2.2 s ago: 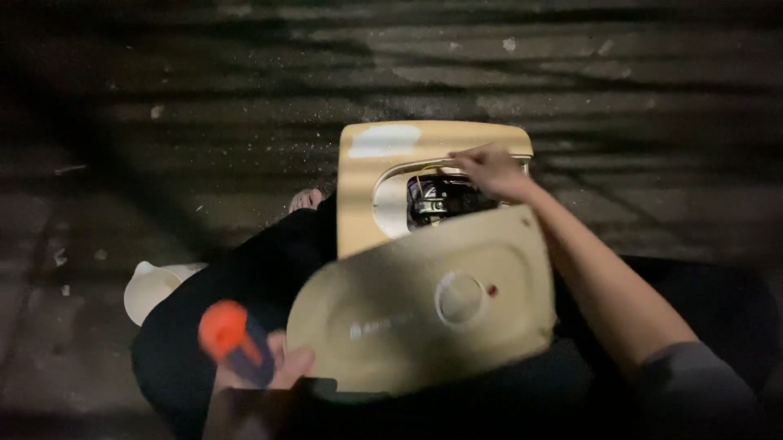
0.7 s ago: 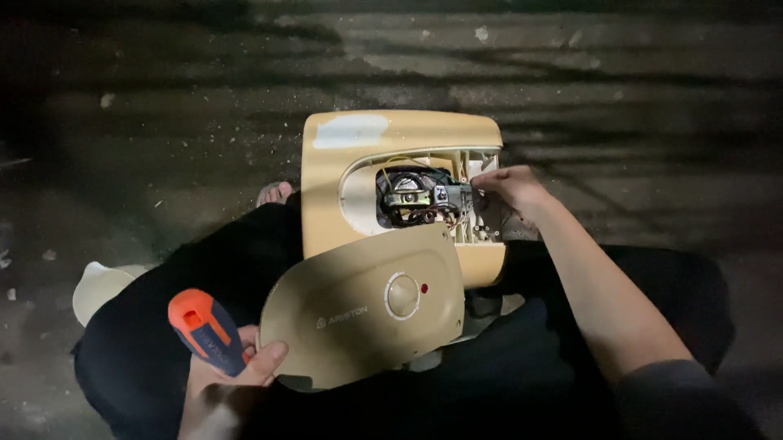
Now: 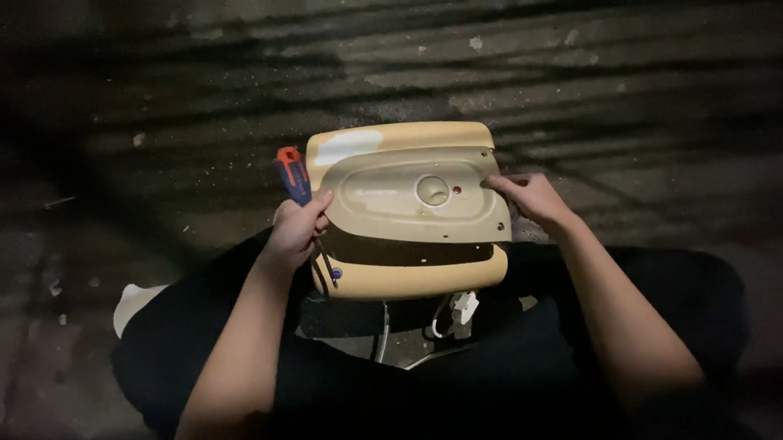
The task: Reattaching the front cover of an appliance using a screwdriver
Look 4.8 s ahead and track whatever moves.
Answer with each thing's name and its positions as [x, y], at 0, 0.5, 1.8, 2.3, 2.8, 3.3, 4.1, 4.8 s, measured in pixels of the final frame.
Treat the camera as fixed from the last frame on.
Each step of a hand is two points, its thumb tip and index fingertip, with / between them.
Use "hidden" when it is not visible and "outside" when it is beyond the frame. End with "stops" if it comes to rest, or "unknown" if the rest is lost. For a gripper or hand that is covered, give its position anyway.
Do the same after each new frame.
grey-beige appliance front cover with dial: [416, 196] [435, 200] [427, 198] stops
orange and blue screwdriver: [297, 183] [353, 191] [313, 182] [307, 181] [313, 183] [321, 185] stops
left hand: [336, 194]/[329, 218] [357, 203]/[344, 214] [351, 200]/[311, 209] [345, 201]/[322, 204] [345, 203]/[320, 206] [346, 203]/[310, 206] [350, 203]/[312, 208] [342, 199]/[323, 216]
right hand: [485, 174]/[499, 198] [495, 186]/[512, 205] [482, 185]/[498, 202] [486, 179]/[502, 204] [484, 183]/[506, 205] [488, 182]/[510, 204] [484, 191]/[510, 215] [486, 181]/[519, 209]

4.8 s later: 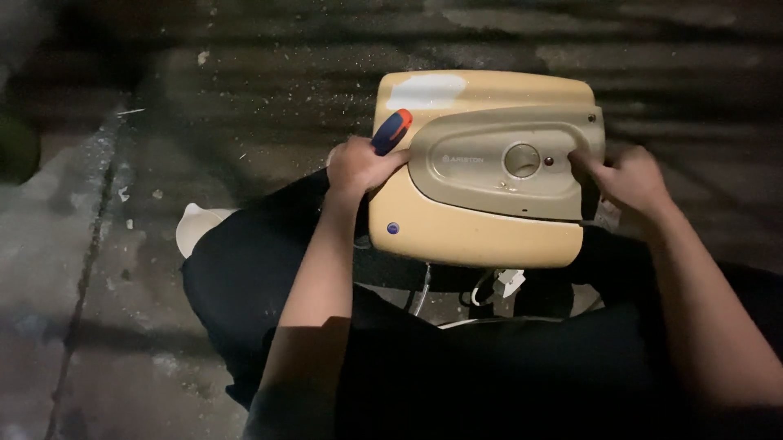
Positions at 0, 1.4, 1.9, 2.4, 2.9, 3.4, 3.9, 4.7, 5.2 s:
grey-beige appliance front cover with dial: [505, 161] [516, 175] stops
orange and blue screwdriver: [389, 134] [393, 127] [594, 263] [619, 252] [618, 246] [602, 213] [606, 213] [481, 178] [499, 195]
small metal screw: hidden hidden hidden hidden hidden hidden [637, 248] [606, 251] [591, 248]
left hand: [412, 153]/[387, 168] [418, 147]/[381, 149] [606, 281]/[608, 258] [622, 275]/[593, 268] [618, 273]/[591, 264] [629, 256]/[609, 262] [629, 249]/[611, 262] [545, 187]/[554, 212] [564, 208]/[563, 228]
right hand: [574, 154]/[606, 192] [686, 159]/[633, 163] outside/[641, 203] [716, 254]/[616, 230] [726, 243]/[645, 247] [625, 249]/[612, 229] [639, 251]/[630, 244] [595, 252]/[602, 250] [588, 250]/[592, 248]

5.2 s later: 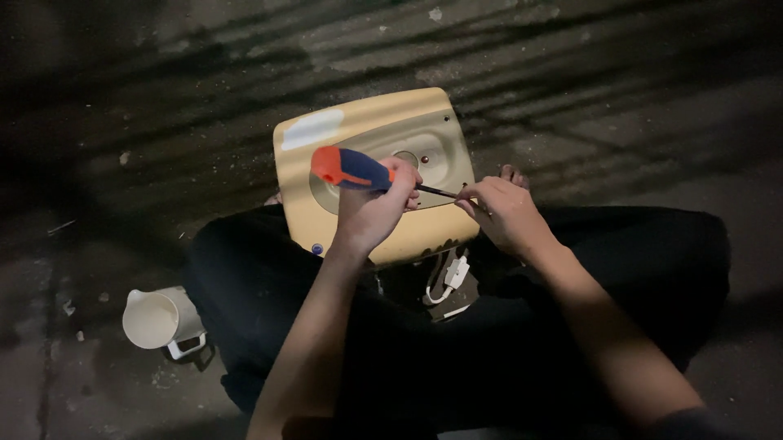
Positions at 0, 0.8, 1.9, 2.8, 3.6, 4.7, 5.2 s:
orange and blue screwdriver: [361, 172] [385, 195] [488, 132] [501, 141] [509, 139] [500, 144] [504, 151]
small metal screw: [461, 198] [457, 200] hidden hidden hidden hidden [458, 181]
left hand: [411, 167]/[419, 184] [418, 194]/[427, 195] [490, 153]/[477, 140] [484, 166]/[489, 144] [506, 161]/[513, 124] [499, 168]/[509, 133] [450, 188]/[453, 153]
right hand: [461, 201]/[461, 197] [461, 203]/[456, 197] [467, 187]/[472, 186] [493, 150]/[504, 112] [507, 150]/[510, 111] [492, 149]/[519, 122] [498, 132]/[528, 119]

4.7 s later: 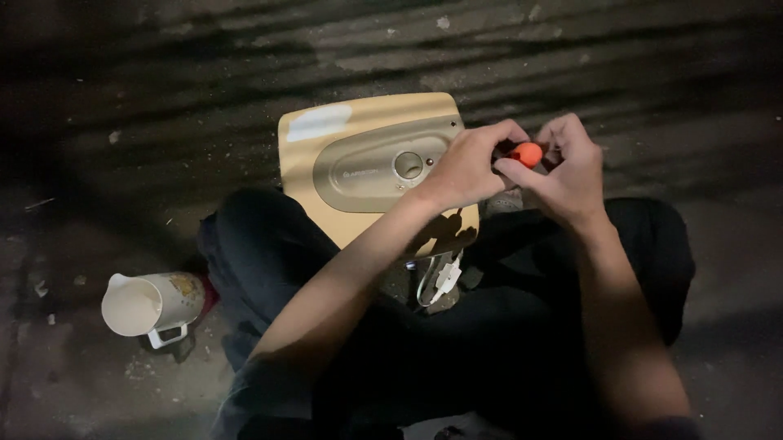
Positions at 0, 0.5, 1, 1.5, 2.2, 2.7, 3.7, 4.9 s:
orange and blue screwdriver: [516, 156] [518, 163] [496, 163] [513, 166] [518, 158] [519, 163] [514, 166] [518, 156]
left hand: [514, 179]/[525, 146] [456, 195]/[461, 162] stops
right hand: [508, 160]/[536, 136] [515, 144]/[544, 134] [496, 151]/[489, 151] [512, 142]/[523, 141] [521, 143]/[538, 136] [528, 150]/[519, 134] [530, 143]/[519, 139] [531, 150]/[529, 129]

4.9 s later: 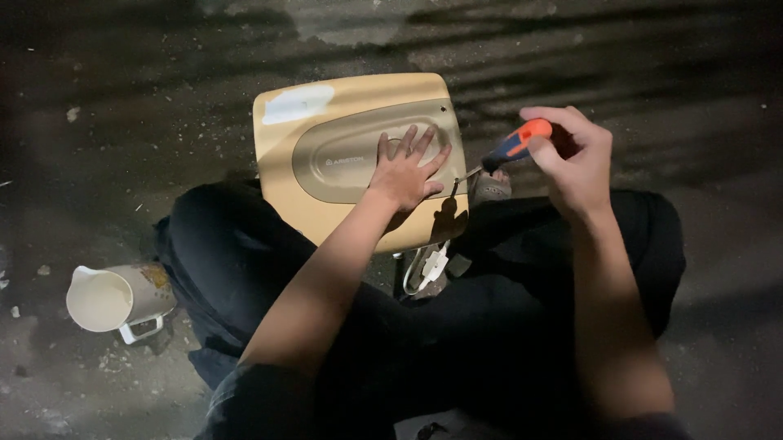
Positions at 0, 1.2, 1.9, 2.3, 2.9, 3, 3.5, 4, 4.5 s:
orange and blue screwdriver: [513, 147] [510, 150] [512, 152] [510, 148] [506, 146] [507, 146] [510, 151] [515, 146] [527, 167]
right hand: [527, 141]/[525, 118] [503, 140]/[505, 123] [509, 120]/[515, 122] [527, 146]/[514, 126] [505, 122]/[527, 115] [504, 125]/[517, 123] [512, 131]/[554, 142] [520, 147]/[512, 128] [532, 139]/[552, 181]

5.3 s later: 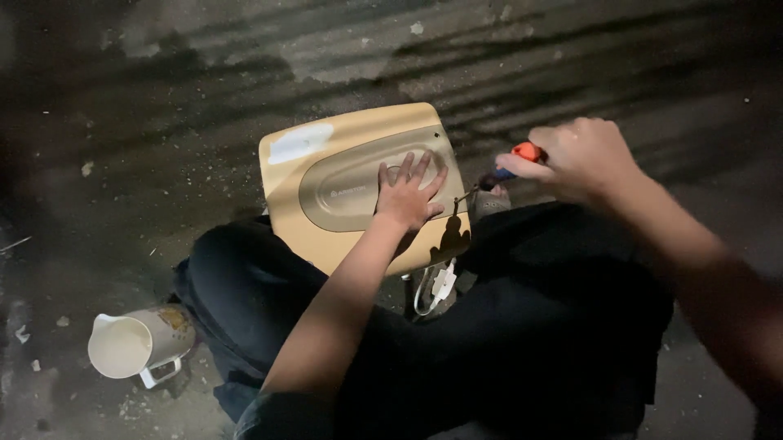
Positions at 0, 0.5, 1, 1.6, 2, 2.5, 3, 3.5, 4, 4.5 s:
orange and blue screwdriver: [508, 169] [500, 162] [493, 185] [486, 175] [491, 173] [486, 152] [528, 178] [523, 183] [528, 183] [440, 115]
small metal screw: hidden hidden hidden hidden hidden [531, 175] hidden hidden hidden [485, 153]
left hand: [444, 207]/[446, 173] [485, 192]/[482, 166] [469, 196]/[471, 191] [480, 191]/[481, 183] [488, 193]/[477, 196] [494, 177]/[479, 182] [487, 191]/[500, 180] [482, 204]/[486, 192] [492, 201]/[508, 187] [480, 148]/[479, 147]
right hand: [514, 162]/[545, 162] [494, 186]/[533, 172] [500, 196]/[511, 172] [505, 186]/[519, 168] [553, 159]/[541, 160] [555, 167]/[536, 148] [543, 143]/[500, 157] [535, 147]/[488, 166] [520, 150]/[489, 168] [486, 161]/[478, 164]

